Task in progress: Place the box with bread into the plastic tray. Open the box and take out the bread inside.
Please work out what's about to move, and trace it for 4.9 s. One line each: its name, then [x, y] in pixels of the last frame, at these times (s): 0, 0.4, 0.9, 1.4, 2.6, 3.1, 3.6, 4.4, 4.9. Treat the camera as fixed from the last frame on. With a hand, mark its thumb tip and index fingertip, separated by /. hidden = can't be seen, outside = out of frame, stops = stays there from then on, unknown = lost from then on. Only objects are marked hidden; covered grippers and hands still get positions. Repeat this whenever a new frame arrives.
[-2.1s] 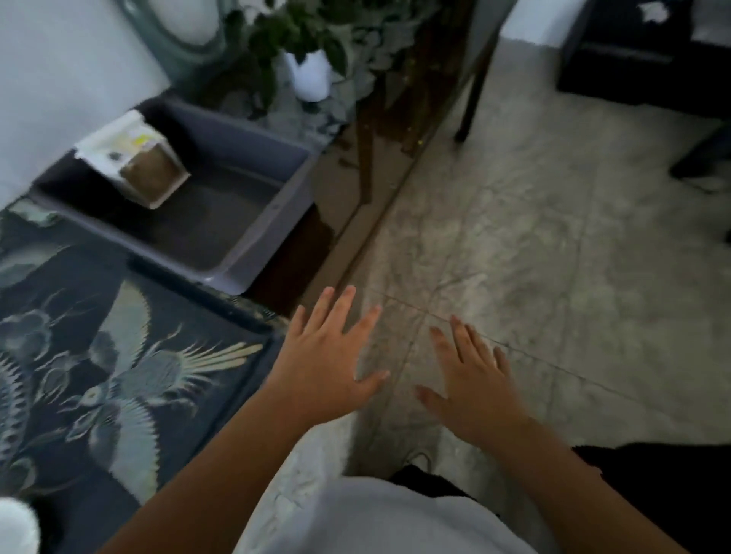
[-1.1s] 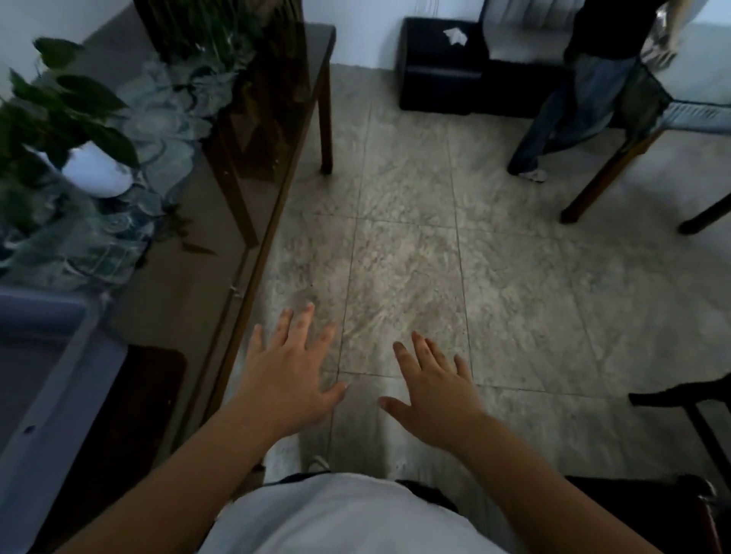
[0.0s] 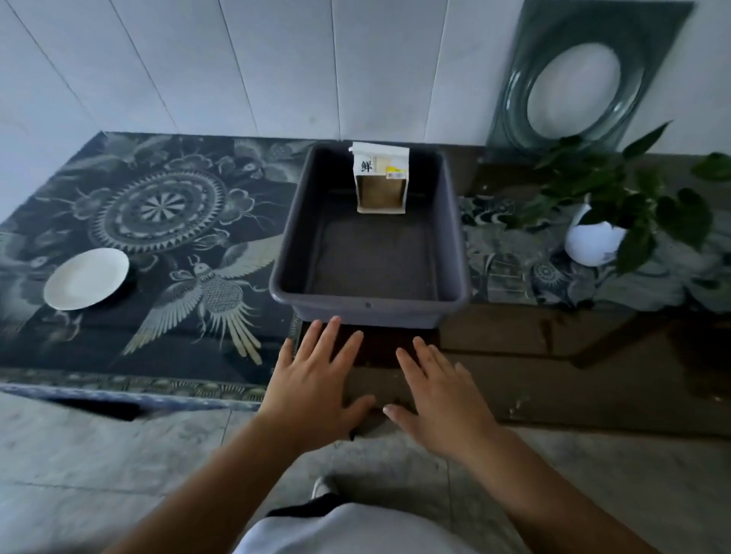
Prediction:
white paper bread bag with window: [380, 178] [380, 178] [380, 178] [384, 175] [372, 267] [371, 279] [369, 277] [371, 279] [368, 272]
stack of brown bread slices: [380, 193] [380, 193] [380, 193] [383, 188] [368, 280] hidden hidden hidden hidden
left hand: [373, 396]/[357, 327] [349, 305]/[344, 247] [365, 214]/[363, 178] [366, 157]/[371, 152] [348, 249]/[355, 233] [337, 272]/[351, 253] [345, 258]/[349, 250] [343, 268]/[358, 249] [349, 242]/[356, 243]
right hand: [382, 402]/[399, 342] [363, 312]/[387, 266] [386, 211]/[399, 184] [397, 150]/[394, 152] [392, 236]/[388, 234] [397, 262]/[392, 258] [389, 255]/[383, 248] [389, 259]/[384, 256] [385, 244]/[385, 252]

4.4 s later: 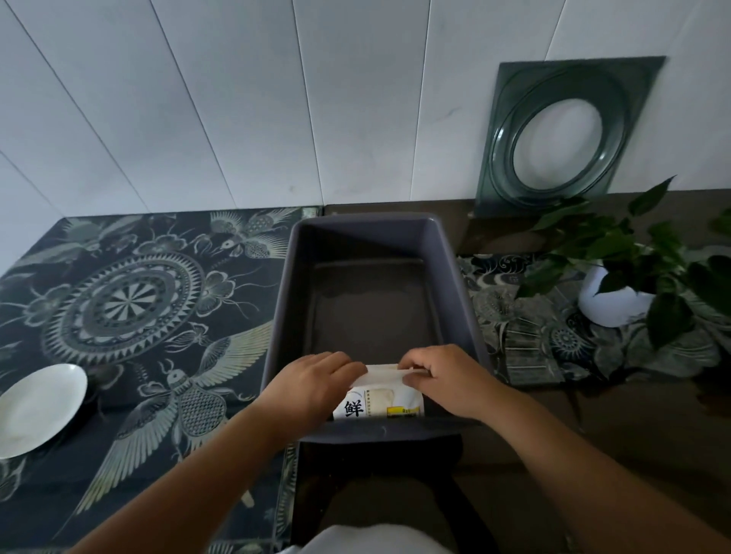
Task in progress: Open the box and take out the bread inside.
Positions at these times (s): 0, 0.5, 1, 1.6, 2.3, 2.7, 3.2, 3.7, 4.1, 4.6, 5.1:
white paper bread bag with window: [380, 395] [376, 389] [381, 392] [380, 362] [371, 365] [377, 364] [380, 361] [377, 372] [369, 363] [371, 364] [380, 358]
left hand: [346, 391]/[362, 366] [350, 360]/[358, 358] [350, 382]/[362, 375] [359, 398]/[363, 382] [320, 392]/[328, 367] [337, 391]/[349, 361] [342, 385]/[351, 359] [314, 406]/[342, 386] [320, 379]/[344, 353] [320, 391]/[346, 365] [360, 379]/[360, 354]
right hand: [400, 374]/[393, 369] [394, 357]/[394, 364] [374, 362]/[385, 369] [390, 318]/[375, 318] [426, 389]/[436, 367] [437, 394]/[429, 365] [426, 395]/[429, 370] [365, 365]/[364, 358] [350, 367]/[356, 362] [345, 372]/[348, 369] [349, 362]/[351, 354]

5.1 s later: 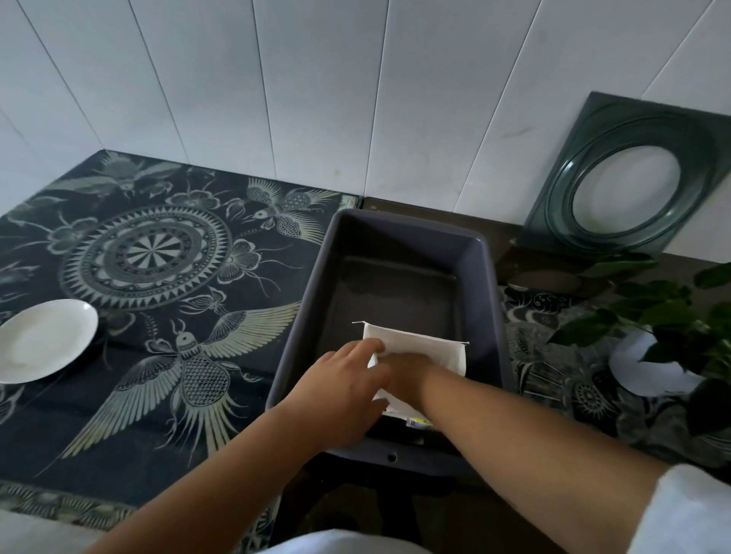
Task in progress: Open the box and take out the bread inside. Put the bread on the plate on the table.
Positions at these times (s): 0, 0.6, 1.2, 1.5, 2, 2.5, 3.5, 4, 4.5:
white paper bread bag with window: [409, 383] [405, 399] [387, 371] stops
stack of brown bread slices: hidden [415, 369] [474, 334] [463, 349] [430, 418] [425, 447] outside hidden hidden
left hand: [386, 401]/[390, 374] [378, 396]/[389, 321] [446, 337]/[434, 284] [425, 335]/[419, 293] [412, 382]/[407, 361] [396, 415]/[391, 402] outside unknown
right hand: [371, 375]/[373, 366] [409, 355]/[399, 336] [447, 333]/[420, 267] [537, 290]/[550, 202] [438, 389]/[432, 359] [451, 434]/[440, 411] outside unknown

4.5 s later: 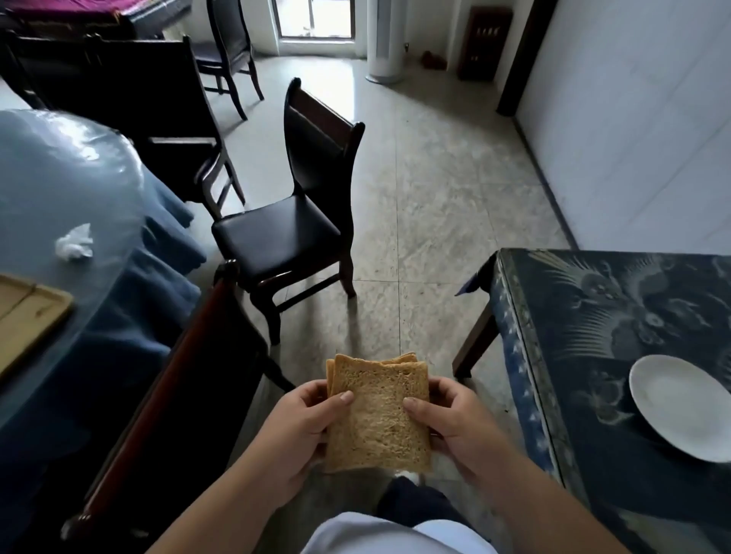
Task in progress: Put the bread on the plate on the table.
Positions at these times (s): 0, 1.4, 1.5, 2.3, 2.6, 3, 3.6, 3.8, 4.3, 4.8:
stack of brown bread slices: [378, 414] [591, 332] [606, 343] [683, 390] [711, 399] [727, 402] [721, 403] [726, 402] [721, 404] [718, 407]
left hand: [357, 396]/[356, 389] [597, 303]/[597, 314] [620, 317]/[617, 326] [693, 360]/[687, 361] [721, 371]/[710, 371] [720, 388]/[728, 374] [712, 392]/[710, 377] [716, 392]/[716, 381] [706, 395]/[718, 382] [696, 394]/[710, 379]
right hand: [401, 409]/[403, 386] [614, 341]/[623, 352] [634, 350]/[640, 367] [701, 412]/[720, 425] [730, 422]/outside outside outside outside outside [729, 415]/outside

